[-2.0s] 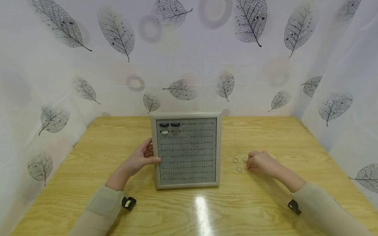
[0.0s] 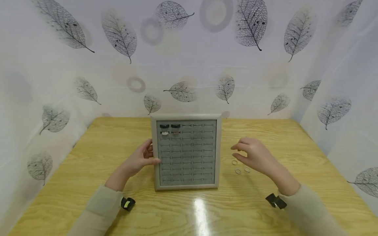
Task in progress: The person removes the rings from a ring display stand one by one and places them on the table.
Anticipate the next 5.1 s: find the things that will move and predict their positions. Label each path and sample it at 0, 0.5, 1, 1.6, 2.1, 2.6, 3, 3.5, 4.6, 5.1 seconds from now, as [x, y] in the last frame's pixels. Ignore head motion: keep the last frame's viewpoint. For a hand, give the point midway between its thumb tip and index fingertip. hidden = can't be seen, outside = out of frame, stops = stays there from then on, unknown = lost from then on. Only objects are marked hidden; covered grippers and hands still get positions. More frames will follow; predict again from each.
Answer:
black band ring: [175, 126] [175, 126] [175, 126] [175, 126] [174, 126] [175, 127] [175, 127] [177, 127] [227, 146] [235, 161]
right hand: [232, 154] [218, 147] [202, 142] [183, 132] [175, 127] [175, 127] [176, 129] [177, 128] [228, 149] [235, 165]

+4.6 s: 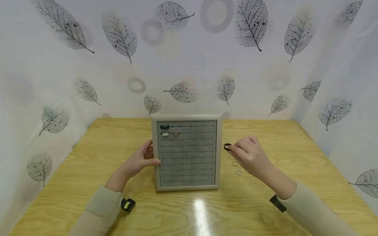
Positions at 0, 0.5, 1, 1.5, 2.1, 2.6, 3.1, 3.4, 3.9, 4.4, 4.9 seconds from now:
black band ring: [227, 147] [235, 162] [239, 176] [240, 182] [241, 182] [242, 183] [242, 183] [242, 183] [242, 183] [242, 183] hidden
right hand: [228, 150] [236, 166] [240, 180] [242, 186] [243, 187] [243, 187] [238, 176] [234, 169] [222, 160] [207, 150] [193, 143]

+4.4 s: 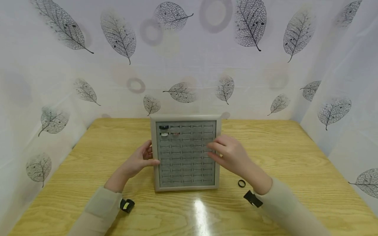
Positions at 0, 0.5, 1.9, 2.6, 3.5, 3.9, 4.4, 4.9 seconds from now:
thin rose gold ring: [175, 134] [175, 134] [175, 135] [175, 135] [177, 136] [178, 136] [183, 139] [196, 144]
right hand: [206, 150] [192, 143] [174, 136] [174, 136] [176, 137] [177, 139] [182, 140] [198, 146]

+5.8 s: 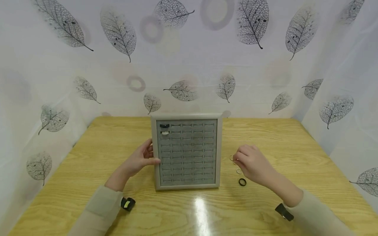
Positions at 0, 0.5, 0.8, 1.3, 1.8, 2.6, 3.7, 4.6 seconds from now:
thin rose gold ring: [233, 158] [249, 169] [250, 175] [251, 180] stops
right hand: [234, 161] [249, 172] [252, 178] [253, 183] [253, 185] [252, 182] [221, 158] [184, 135]

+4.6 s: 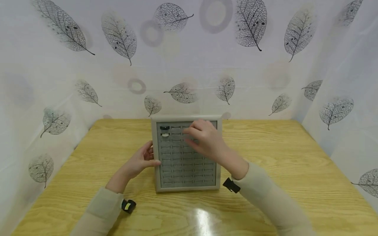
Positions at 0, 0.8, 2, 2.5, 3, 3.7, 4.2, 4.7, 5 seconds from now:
dark patterned band ring: [165, 128] [164, 128] [164, 128] [169, 129] [184, 140] [218, 144] [232, 163] [239, 183] [243, 190]
right hand: [183, 136] [166, 129] [166, 129] [171, 131] [185, 141] [219, 148] [234, 167] [240, 186] [244, 193]

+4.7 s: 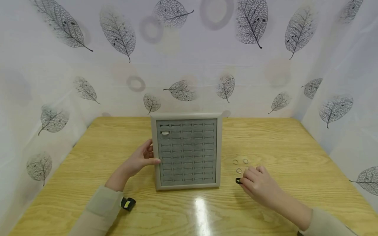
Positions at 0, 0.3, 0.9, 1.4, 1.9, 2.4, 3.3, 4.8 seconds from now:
dark patterned band ring: [239, 181] [243, 188] [246, 193] [248, 196] [248, 197] [248, 197] [248, 197] hidden
right hand: [240, 184] [244, 192] [246, 196] [249, 200] [249, 201] [242, 183] [216, 153] [163, 134]

